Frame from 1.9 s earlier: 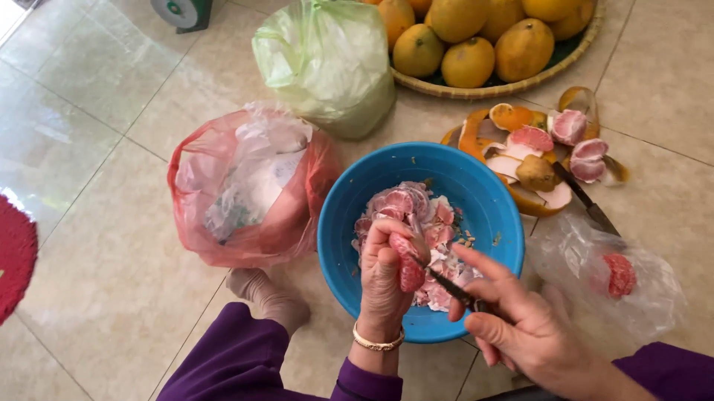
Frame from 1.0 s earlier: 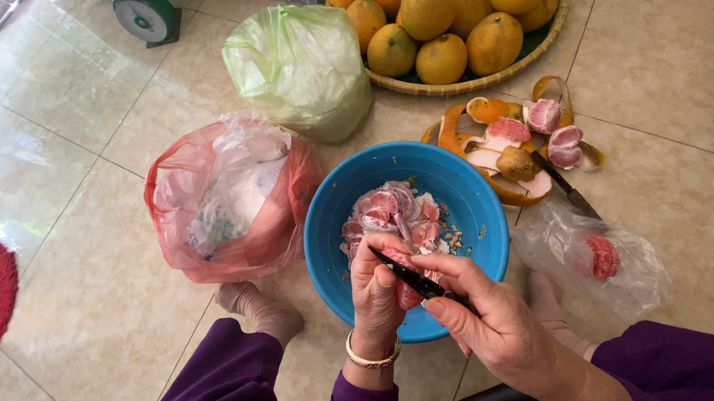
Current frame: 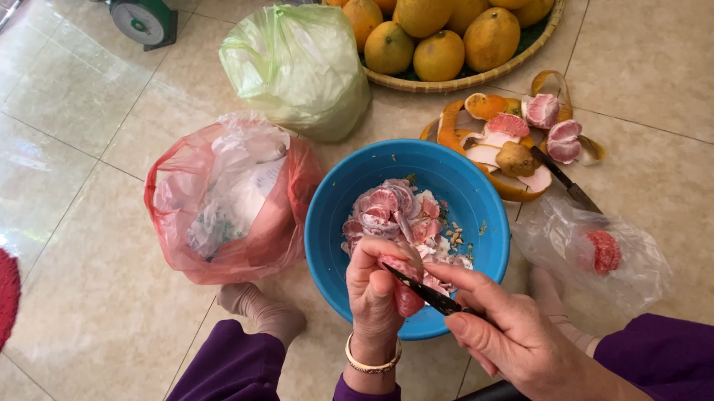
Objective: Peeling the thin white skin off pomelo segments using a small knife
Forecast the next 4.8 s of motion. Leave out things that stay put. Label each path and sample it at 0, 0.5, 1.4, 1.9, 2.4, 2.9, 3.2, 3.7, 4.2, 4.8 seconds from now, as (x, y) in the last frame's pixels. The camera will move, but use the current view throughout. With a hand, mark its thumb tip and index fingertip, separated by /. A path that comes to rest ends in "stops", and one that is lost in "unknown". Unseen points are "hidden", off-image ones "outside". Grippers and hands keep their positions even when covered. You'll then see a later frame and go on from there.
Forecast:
small dark paring knife: (440, 301) (436, 295) (528, 278) (466, 276) (456, 242) (639, 298) (619, 285) (577, 245) (601, 275) (458, 271)
peeled pink pomelo segment: (405, 286) (414, 291) (395, 295) (374, 247) (426, 230) (609, 257) (594, 252) (573, 247) stops
left hand: (380, 282)/(398, 259) (384, 282)/(403, 260) (391, 271)/(400, 270) (348, 225)/(384, 251) (396, 219)/(412, 220) (472, 244)/(469, 226) (560, 266)/(571, 260) (543, 273)/(534, 262) (556, 293)/(559, 284) (364, 235)/(363, 218)
right hand: (456, 322)/(430, 269) (444, 323)/(426, 265) (501, 236)/(476, 213) (441, 244)/(433, 250) (434, 248)/(438, 234) (614, 260)/(623, 260) (599, 253)/(612, 257) (556, 251)/(573, 253) (611, 235)/(618, 234) (422, 244)/(425, 234)

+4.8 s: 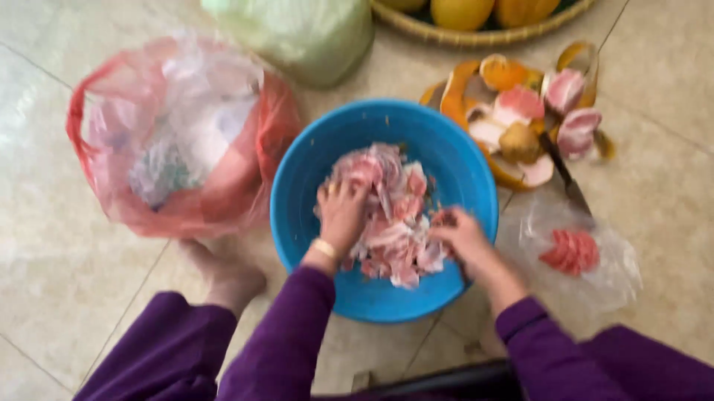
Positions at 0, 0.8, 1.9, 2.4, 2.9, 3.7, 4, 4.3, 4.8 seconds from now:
small dark paring knife: (461, 267) (410, 293) (410, 305) (441, 297) (512, 336) (446, 248) (439, 251) (436, 257) (433, 261)
pomelo segment with white skin: hidden (363, 239) (391, 273) (422, 303) (414, 302) (389, 255) (394, 258) (389, 258) (386, 255)
left hand: (366, 206)/(369, 187) (339, 215)/(360, 212) (369, 242)/(403, 232) (409, 259)/(433, 279) (405, 256)/(430, 244) (363, 231)/(396, 219) (366, 233)/(396, 228) (360, 236)/(384, 228) (361, 238)/(382, 231)
right hand: (429, 231)/(434, 220) (416, 314)/(397, 265) (411, 332)/(405, 268) (443, 323)/(439, 260) (485, 276)/(463, 234) (414, 265)/(416, 251) (413, 264)/(413, 255) (411, 275)/(409, 265) (409, 283)/(409, 272)

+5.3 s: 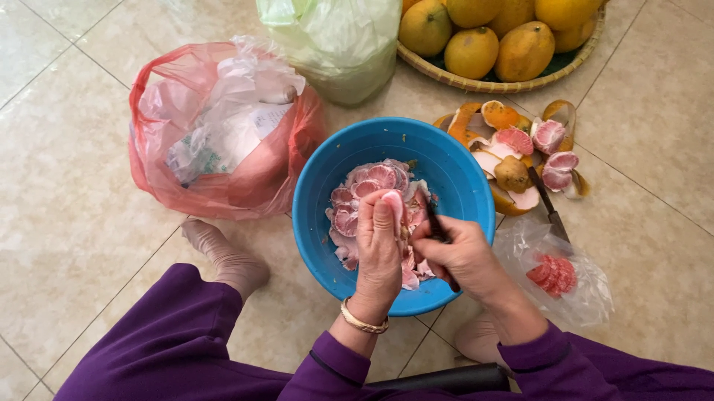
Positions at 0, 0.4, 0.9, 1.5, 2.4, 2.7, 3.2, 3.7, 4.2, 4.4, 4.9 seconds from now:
small dark paring knife: (438, 232) (439, 228) (442, 231) (452, 213) (441, 236) (436, 232) (456, 233) (467, 218) (460, 228) (458, 230) (499, 194)
pomelo segment with white skin: (396, 219) (402, 222) (400, 226) (421, 213) (403, 219) (399, 220) (401, 221) (412, 225) (391, 224) (387, 215) (432, 219)
left hand: (378, 200)/(393, 197) (388, 210)/(398, 198) (375, 203)/(400, 198) (412, 212)/(427, 205) (402, 213)/(394, 190) (394, 211)/(388, 192) (390, 213)/(388, 194) (407, 196)/(409, 202) (377, 197)/(395, 188) (384, 200)/(384, 194) (424, 218)/(418, 195)
right hand: (421, 247)/(418, 242) (417, 247)/(415, 238) (424, 253)/(423, 244) (433, 224)/(431, 224) (417, 243)/(422, 244) (416, 251)/(418, 248) (433, 238)/(430, 225) (434, 222)/(445, 224) (453, 199)/(459, 189) (439, 226)/(444, 230) (469, 190)/(465, 185)

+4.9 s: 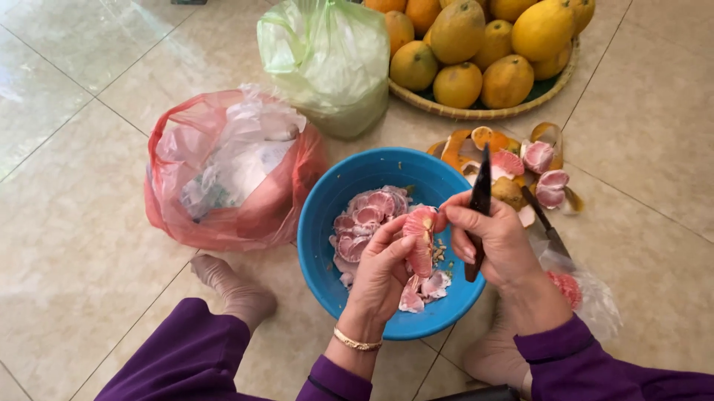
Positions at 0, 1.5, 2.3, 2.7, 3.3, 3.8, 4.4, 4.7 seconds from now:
small dark paring knife: (479, 212) (485, 219) (456, 233) (456, 231) (417, 254) (444, 234) (461, 239) (437, 250)
pomelo segment with white skin: (419, 238) (434, 245) (424, 252) (417, 250) (384, 238) (400, 241) (392, 247) (399, 249)
left hand: (412, 238)/(406, 216) (417, 250)/(427, 214) (418, 234)/(430, 223) (400, 230)/(418, 225) (373, 222)/(370, 205) (389, 219)/(396, 227) (388, 223)/(400, 215) (392, 225)/(409, 219)
right hand: (451, 210)/(447, 205) (463, 237)/(457, 236) (431, 242)/(437, 241) (431, 239)/(440, 244) (393, 264)/(400, 267) (421, 238)/(429, 243) (436, 243)/(435, 225) (401, 257)/(409, 256)

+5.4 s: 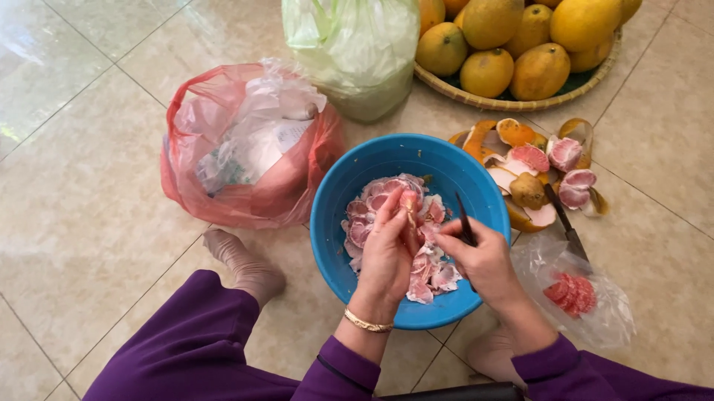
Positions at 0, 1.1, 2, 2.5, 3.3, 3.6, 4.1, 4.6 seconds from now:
small dark paring knife: (466, 232) (479, 228) (486, 229) (489, 236) (467, 243) (485, 242) (474, 248) (484, 245)
pomelo segment with white skin: (411, 221) (446, 229) (442, 236) (441, 234) (433, 237) stops
left hand: (403, 212)/(398, 186) (449, 232)/(449, 216) (432, 222)/(432, 211) (425, 219)/(426, 208) (420, 219)/(422, 208) (415, 217)/(419, 206) (416, 215)/(422, 204) (413, 214)/(424, 200)
right hand: (438, 238)/(441, 237) (443, 232)/(452, 229) (451, 236)/(454, 229) (461, 244)/(466, 227) (443, 256)/(444, 251) (459, 253)/(459, 248) (447, 261)/(448, 255) (456, 260)/(454, 254)

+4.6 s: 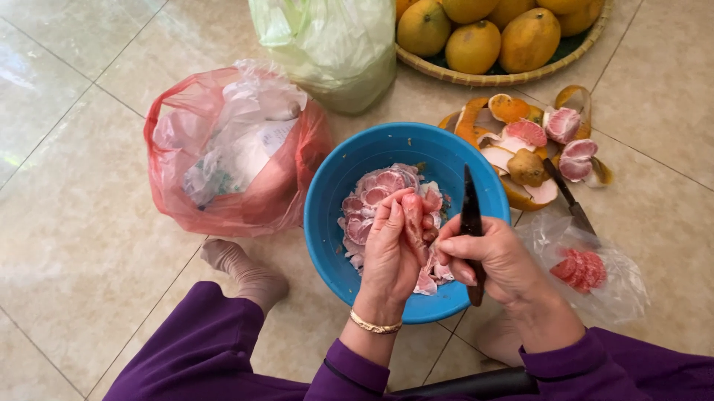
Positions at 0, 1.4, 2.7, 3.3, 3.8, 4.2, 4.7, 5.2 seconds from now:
small dark paring knife: (472, 228) (434, 280) (429, 270) (429, 258) (466, 271) (450, 269) (439, 260) (445, 265)
pomelo segment with white skin: (415, 226) (390, 223) (401, 226) (407, 231) (420, 239) stops
left hand: (395, 203)/(406, 187) (354, 197)/(380, 182) (370, 207)/(392, 191) (386, 210)/(406, 193) (409, 207)/(429, 194) (385, 201)/(413, 186) (386, 209)/(409, 190) (396, 208)/(414, 187)
right hand: (443, 247)/(442, 240) (438, 303)/(432, 253) (432, 291)/(432, 243) (434, 286)/(424, 240) (478, 268)/(448, 250) (451, 297)/(439, 241) (434, 285)/(433, 232) (449, 273)/(432, 241)

